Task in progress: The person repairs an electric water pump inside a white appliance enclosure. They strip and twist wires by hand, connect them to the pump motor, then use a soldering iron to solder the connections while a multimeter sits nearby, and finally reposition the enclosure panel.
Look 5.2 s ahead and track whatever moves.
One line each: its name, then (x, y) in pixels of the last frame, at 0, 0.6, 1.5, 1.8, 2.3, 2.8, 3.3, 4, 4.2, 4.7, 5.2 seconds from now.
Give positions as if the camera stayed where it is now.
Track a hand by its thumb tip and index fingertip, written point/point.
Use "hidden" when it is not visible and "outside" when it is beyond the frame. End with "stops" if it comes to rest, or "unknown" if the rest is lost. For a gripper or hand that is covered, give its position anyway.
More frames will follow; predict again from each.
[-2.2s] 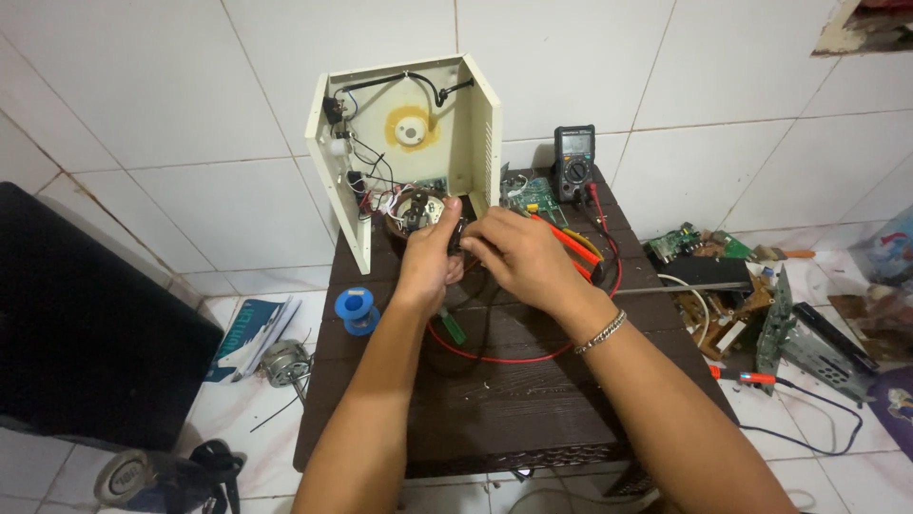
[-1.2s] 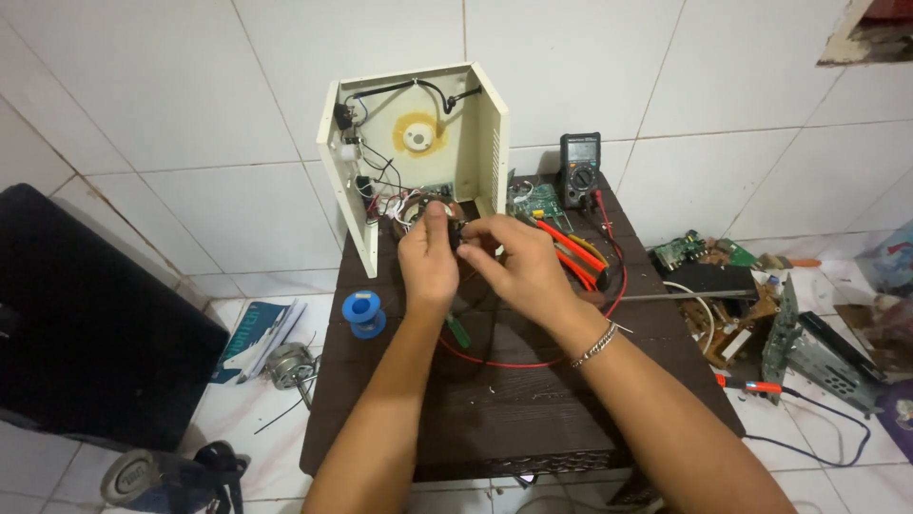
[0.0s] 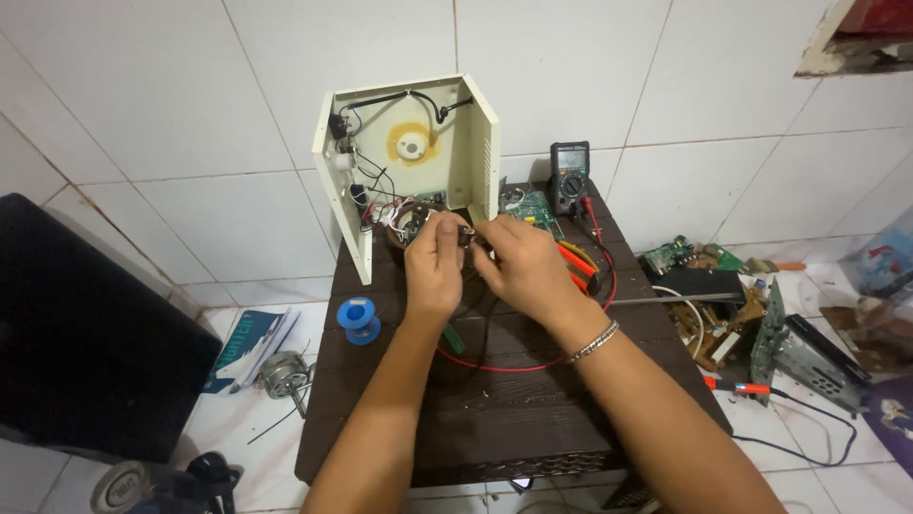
left hand: (445, 218)/(469, 236) (441, 218)/(468, 237) (453, 218)/(473, 232) (450, 217)/(472, 239) (432, 211)/(466, 240) (444, 222)/(470, 231) (453, 226)/(466, 240) (454, 212)/(469, 252) (452, 208)/(466, 252) (458, 209)/(465, 255) (464, 212)/(467, 260)
right hand: (475, 244)/(475, 233) (481, 253)/(477, 241) (474, 245)/(484, 246) (479, 253)/(481, 246) (462, 260)/(470, 254) (469, 253)/(465, 249) (471, 254)/(465, 253) (480, 231)/(481, 216) (475, 236)/(473, 223) (479, 230)/(471, 229) (480, 229)/(477, 223)

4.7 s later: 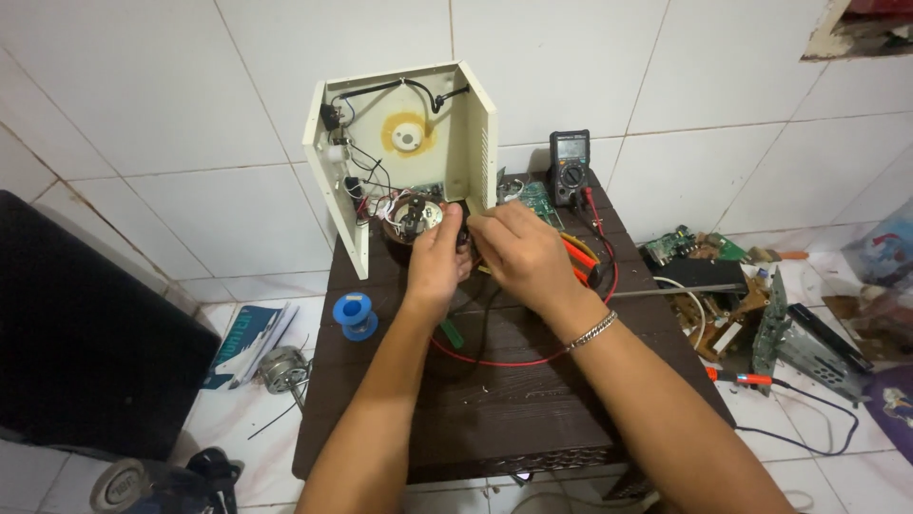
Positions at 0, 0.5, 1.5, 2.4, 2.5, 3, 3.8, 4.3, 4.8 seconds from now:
small black plastic component: (462, 223) (468, 231) (467, 225) (463, 235) (463, 235) (459, 239) stops
left hand: (456, 200)/(464, 247) (462, 203)/(466, 252) (459, 201)/(465, 249) (460, 205)/(458, 251) (462, 207)/(457, 253) (464, 215)/(447, 255) (463, 220)/(441, 255) stops
right hand: (476, 221)/(469, 220) (478, 221)/(475, 214) (480, 219)/(483, 221) (483, 229)/(471, 223) (481, 231)/(471, 225) (475, 231)/(473, 230) (471, 242)/(469, 231) stops

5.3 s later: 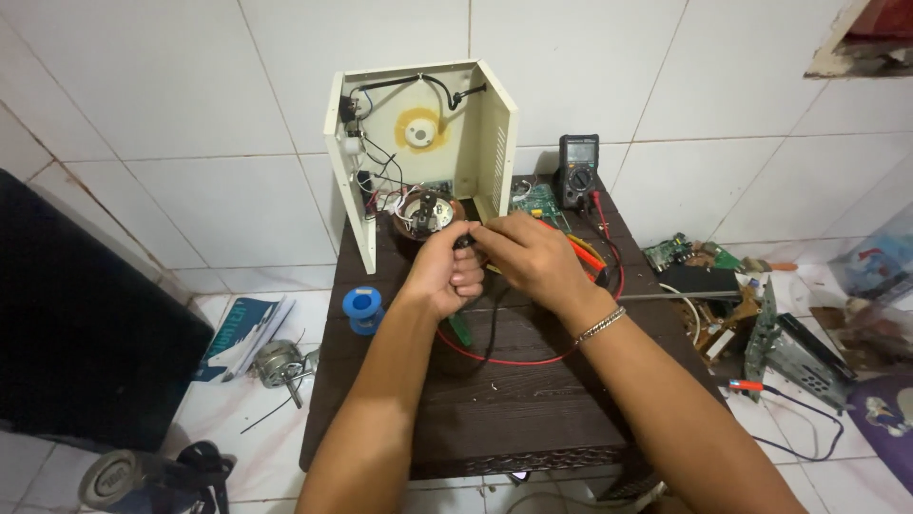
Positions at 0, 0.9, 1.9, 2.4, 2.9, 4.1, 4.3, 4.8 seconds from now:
small black plastic component: (464, 241) (470, 234) (450, 222) (474, 231) (467, 231) (460, 239) (463, 242) (467, 242)
left hand: (474, 220)/(450, 251) (471, 207)/(454, 249) (439, 195)/(452, 225) (466, 203)/(471, 251) (459, 207)/(480, 225) (437, 212)/(466, 228) (442, 214)/(468, 231) (449, 212)/(472, 229)
right hand: (484, 238)/(473, 232) (477, 234)/(478, 228) (522, 211)/(525, 223) (501, 215)/(503, 219) (513, 211)/(509, 204) (475, 236)/(474, 233) stops

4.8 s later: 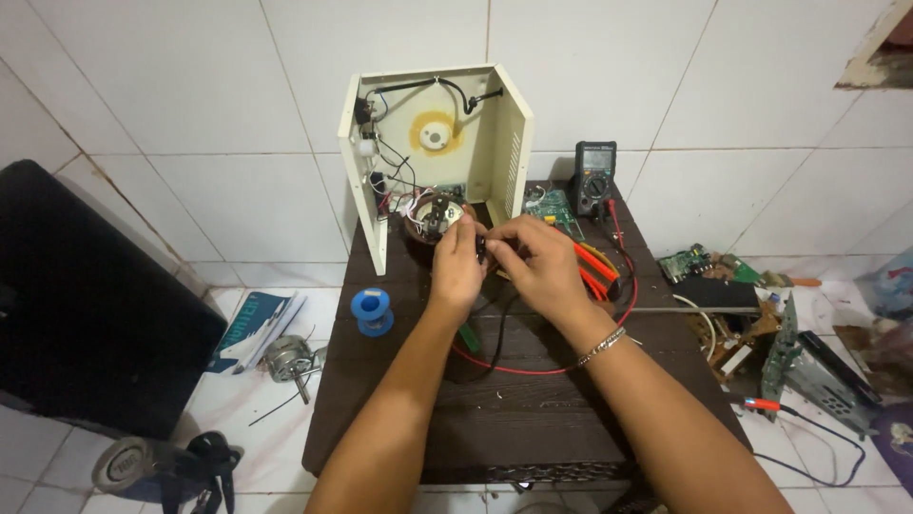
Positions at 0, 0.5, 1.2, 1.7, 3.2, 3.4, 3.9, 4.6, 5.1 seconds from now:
small black plastic component: (481, 247) (481, 245) (469, 243) (464, 231) (490, 226) (491, 226) (497, 228) (480, 225) (475, 221)
small yellow piece: (502, 273) (502, 273) (502, 273) hidden (501, 230) (501, 230) (504, 231) (484, 231) (482, 224)
left hand: (464, 216)/(487, 235) (467, 217)/(490, 234) (448, 220)/(475, 230) (455, 222)/(469, 208) (489, 225)/(486, 208) (491, 226)/(490, 213) (494, 229)/(493, 217) (477, 223)/(483, 221) (472, 222)/(477, 213)
right hand: (490, 242)/(492, 242) (485, 247)/(490, 239) (509, 232)/(508, 218) (510, 277)/(518, 276) (506, 233)/(507, 236) (506, 237)/(507, 238) (507, 235)/(510, 239) (521, 259)/(520, 255) (516, 275)/(518, 272)

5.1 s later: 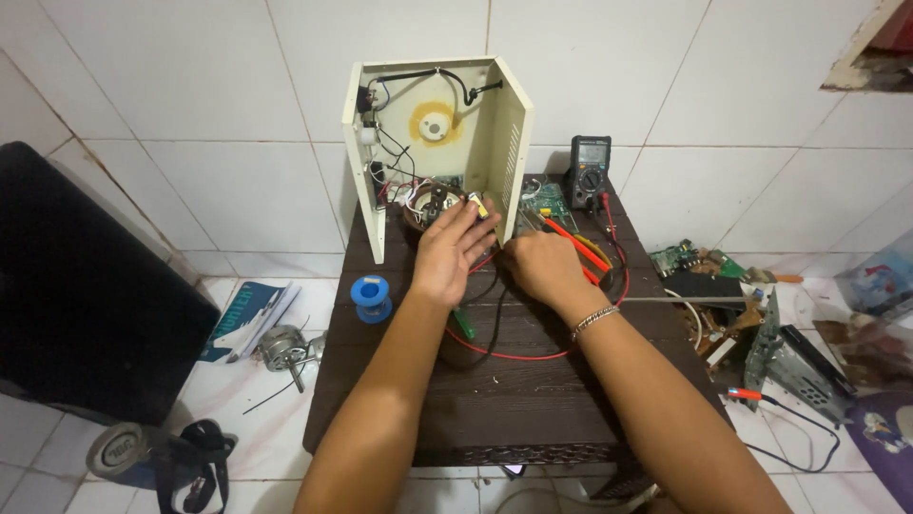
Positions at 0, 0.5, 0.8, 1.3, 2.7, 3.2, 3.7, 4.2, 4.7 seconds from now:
small black plastic component: (474, 206) (483, 209) (488, 212) (498, 216) stops
small yellow piece: (481, 208) (488, 212) (496, 215) (505, 219) stops
left hand: (471, 207)/(475, 198) (483, 211)/(485, 206) (492, 217)/(490, 211) (496, 223)/(492, 215) (499, 226)/(498, 212) (501, 225)/(501, 212) (501, 224)/(497, 210) stops
right hand: (513, 261)/(514, 258) (519, 213)/(517, 209) (508, 221)/(508, 218) (514, 228)/(515, 225) (517, 219)/(519, 216) stops

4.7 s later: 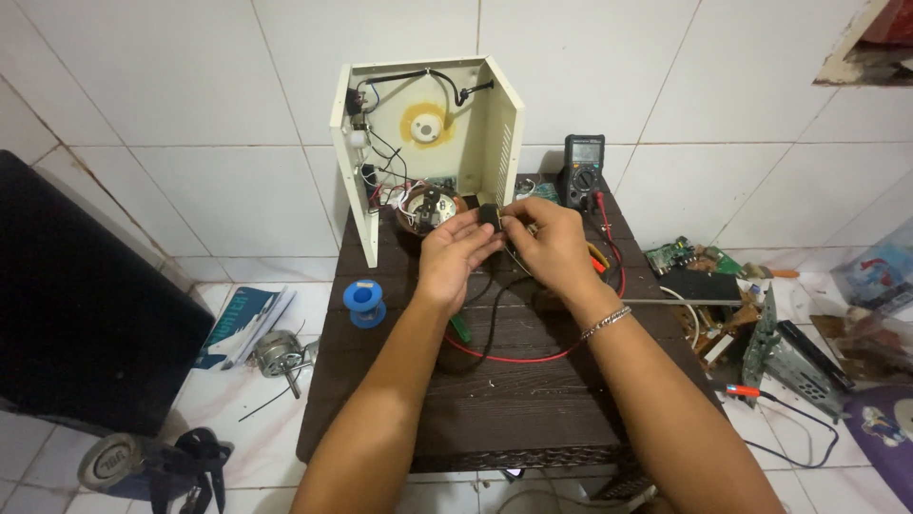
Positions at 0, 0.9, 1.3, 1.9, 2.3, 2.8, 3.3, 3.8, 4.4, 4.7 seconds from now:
small black plastic component: (489, 217) (490, 215) (493, 217) (432, 189) (413, 191) (422, 190) stops
small yellow piece: (499, 218) (500, 216) (476, 206) (439, 190) (420, 192) (429, 191) stops
green-handled screwdriver: (461, 328) (461, 328) (461, 328) (449, 311) (508, 216) (503, 211) (491, 211) (495, 210) (501, 207) (501, 203)
left hand: (491, 226)/(485, 210) (490, 224)/(485, 211) (495, 226)/(488, 211) (426, 193)/(427, 186) (404, 189)/(406, 185) (411, 192)/(415, 187) (417, 194)/(414, 186) stops
right hand: (508, 224)/(503, 217) (512, 212)/(514, 212) (504, 217)/(511, 218) (455, 325)/(470, 314) (509, 221)/(501, 210) (501, 214)/(495, 201) (501, 214)/(499, 210) (505, 212)/(507, 212) (510, 203)/(514, 220) (510, 206)/(520, 207)

